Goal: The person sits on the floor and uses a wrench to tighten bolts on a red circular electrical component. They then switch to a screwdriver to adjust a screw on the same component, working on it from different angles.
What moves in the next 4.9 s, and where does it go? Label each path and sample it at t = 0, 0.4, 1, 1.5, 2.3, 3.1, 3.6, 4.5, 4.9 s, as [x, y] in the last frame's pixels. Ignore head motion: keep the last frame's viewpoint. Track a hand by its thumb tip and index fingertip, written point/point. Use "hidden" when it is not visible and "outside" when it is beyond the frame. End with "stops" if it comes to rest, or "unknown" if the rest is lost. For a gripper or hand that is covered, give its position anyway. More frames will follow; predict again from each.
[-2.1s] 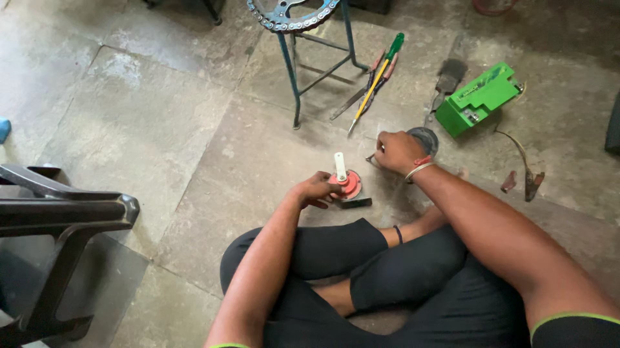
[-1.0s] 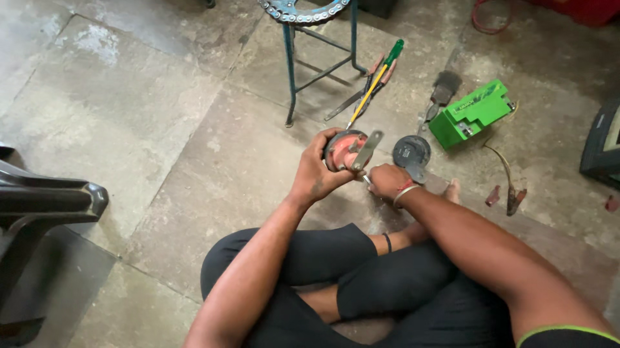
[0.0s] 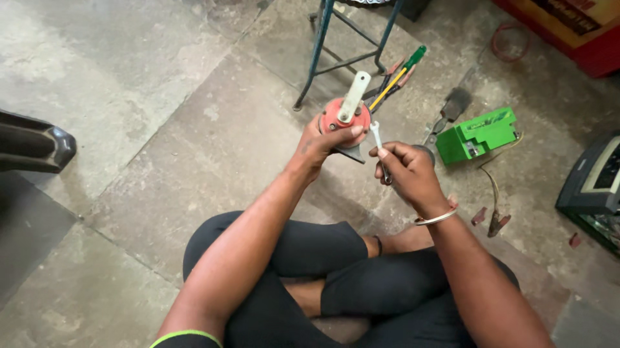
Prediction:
red horn with metal bracket: [346, 121] [347, 123] [349, 130] [347, 133] [344, 133] [348, 138] [353, 154] [356, 128] [359, 130]
small silver wrench: [381, 152] [377, 161] [377, 162] [378, 161] [390, 160] [383, 168] [392, 184] [399, 172] [400, 185]
left hand: [357, 130]/[355, 109] [360, 135]/[352, 109] [361, 146]/[359, 118] [357, 143]/[358, 123] [354, 143]/[354, 119] [355, 153]/[361, 123] [350, 162]/[371, 145] [363, 143]/[371, 115] [369, 150]/[370, 112]
right hand: [381, 153]/[371, 156] [378, 164]/[371, 168] [379, 164]/[371, 166] [378, 163]/[369, 162] [394, 162]/[383, 167] [384, 172]/[373, 172] [396, 187]/[384, 189] [400, 175]/[391, 182] [398, 182]/[397, 199]

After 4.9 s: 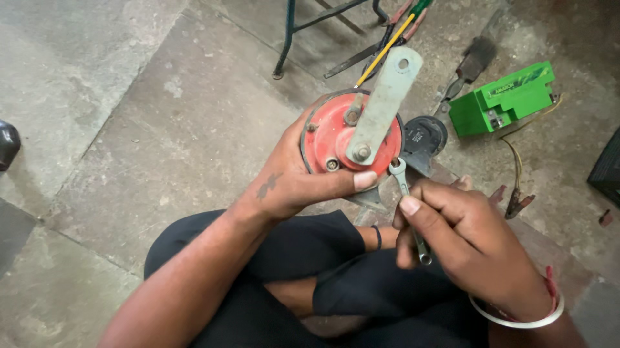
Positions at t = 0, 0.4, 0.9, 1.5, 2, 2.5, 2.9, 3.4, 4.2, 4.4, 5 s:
red horn with metal bracket: [353, 141] [348, 148] [354, 160] [345, 134] [352, 138] [349, 161] [336, 131] [346, 137] [340, 132] stops
small silver wrench: [410, 209] [411, 224] [432, 227] [417, 193] [420, 197] [439, 196] [427, 183] [403, 209] [434, 182] [421, 185] [405, 190]
left hand: [367, 180]/[370, 106] [356, 189]/[369, 113] [351, 200]/[383, 136] [353, 159]/[370, 110] [364, 180]/[363, 96] [337, 181]/[380, 133] [340, 156]/[360, 95] [360, 178]/[359, 103] [347, 166]/[361, 97] [344, 169]/[357, 92] [347, 171]/[352, 91]
right hand: [406, 206]/[405, 227] [408, 223]/[412, 247] [437, 230]/[428, 242] [423, 198]/[412, 215] [422, 193]/[407, 219] [451, 188]/[443, 203] [435, 182]/[416, 195] [404, 204]/[397, 227] [444, 183]/[425, 195] [424, 186]/[410, 195] [410, 191]/[394, 205]

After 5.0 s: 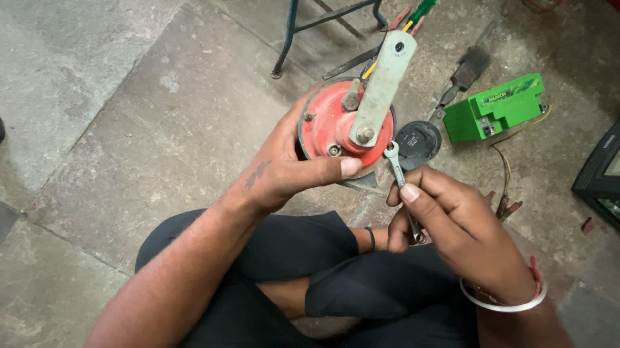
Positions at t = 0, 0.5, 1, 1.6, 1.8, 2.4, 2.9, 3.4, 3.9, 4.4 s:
red horn with metal bracket: [347, 129] [340, 140] [344, 125] [340, 131] [338, 126] [341, 129] [348, 144] [350, 147] [340, 136] [341, 127]
small silver wrench: [404, 190] [429, 183] [406, 188] [432, 182] [413, 182] [407, 195] [433, 178] [439, 189] [414, 197] [399, 191]
left hand: [353, 168]/[357, 91] [338, 163]/[367, 117] [353, 158]/[357, 90] [347, 144]/[364, 107] [346, 142]/[359, 99] [354, 151]/[363, 104] [356, 158]/[377, 131] [355, 157]/[376, 133] [333, 140]/[363, 109] [351, 149]/[366, 99]
right hand: [409, 191]/[393, 205] [442, 178]/[427, 191] [412, 191]/[396, 201] [444, 184]/[425, 198] [423, 187]/[406, 197] [411, 198]/[399, 210] [447, 172]/[435, 175] [455, 182]/[434, 196] [428, 200]/[417, 209] [409, 202]/[391, 203]

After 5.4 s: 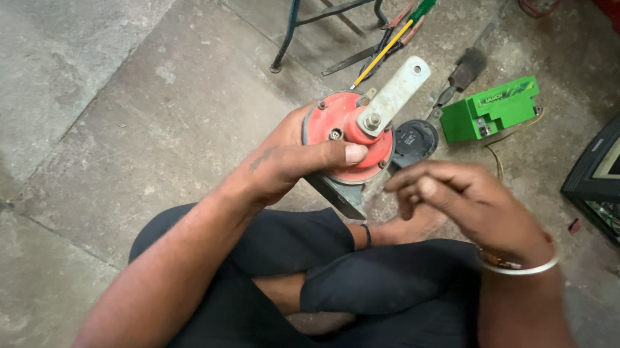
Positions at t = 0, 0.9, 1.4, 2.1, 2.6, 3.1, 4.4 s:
red horn with metal bracket: [349, 137] [310, 105] [310, 103] [348, 122] [348, 141] [343, 130] [341, 122]
small silver wrench: hidden [295, 182] [364, 166] [391, 182] [401, 183] [383, 201] [387, 188]
left hand: [355, 153]/[373, 132] [319, 119]/[328, 80] [316, 119]/[328, 78] [358, 161]/[354, 85] [350, 168]/[365, 123] [354, 157]/[355, 100] [351, 154]/[348, 90]
right hand: [420, 185]/[394, 185] [300, 195]/[310, 190] [354, 162]/[357, 154] [387, 158]/[374, 161] [397, 176]/[382, 183] [383, 173]/[366, 176] [390, 162]/[375, 165]

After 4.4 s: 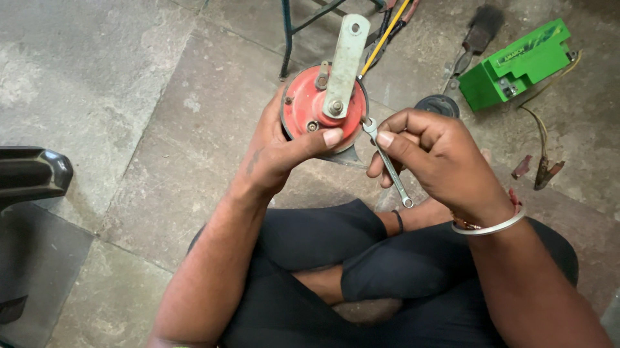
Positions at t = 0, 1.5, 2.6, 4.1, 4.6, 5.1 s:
red horn with metal bracket: [325, 108] [327, 114] [334, 125] [331, 123] [323, 116] [325, 121]
small silver wrench: [387, 162] [408, 152] [410, 147] [409, 151] [386, 161] [382, 161]
left hand: [335, 136]/[329, 77] [285, 81]/[346, 86] [321, 116]/[351, 91] [322, 116]/[348, 86] [314, 113]/[334, 71] [322, 121]/[340, 73]
right hand: [384, 137]/[373, 142] [403, 137]/[391, 146] [406, 144]/[395, 140] [409, 149]/[399, 145] [388, 153]/[379, 150] [384, 157]/[375, 152]

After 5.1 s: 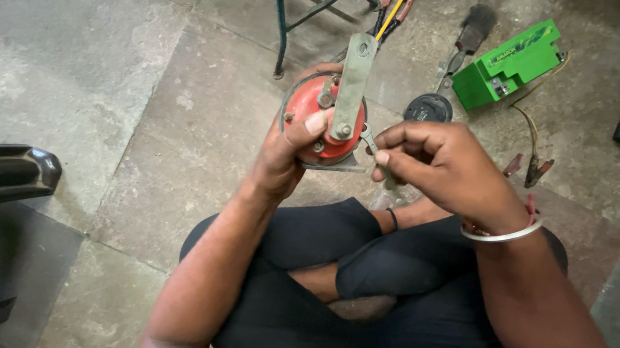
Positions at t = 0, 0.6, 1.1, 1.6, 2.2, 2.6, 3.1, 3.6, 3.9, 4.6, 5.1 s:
red horn with metal bracket: [324, 118] [323, 118] [318, 115] [323, 121] [316, 109] [321, 118] [309, 107] [320, 119] [297, 101] [311, 115] [303, 105]
small silver wrench: [381, 159] [394, 156] [373, 167] [392, 159] [365, 165] [400, 146] [372, 155] [392, 147] [381, 157] [382, 151] [366, 155]
left hand: [321, 118]/[338, 69] [318, 109]/[341, 77] [307, 102]/[337, 80] [317, 112]/[344, 81] [304, 99]/[331, 73] [312, 108]/[339, 81] [294, 96]/[322, 66] [312, 109]/[339, 84] [278, 89]/[311, 62] [302, 105]/[333, 74] [291, 96]/[320, 69]
right hand: [383, 154]/[374, 150] [395, 154]/[387, 149] [375, 159]/[365, 152] [393, 160]/[382, 157] [368, 156]/[360, 153] [402, 150]/[385, 137] [378, 155]/[367, 149] [395, 151]/[384, 142] [390, 157]/[378, 150] [387, 151]/[377, 139] [372, 155]/[363, 147]

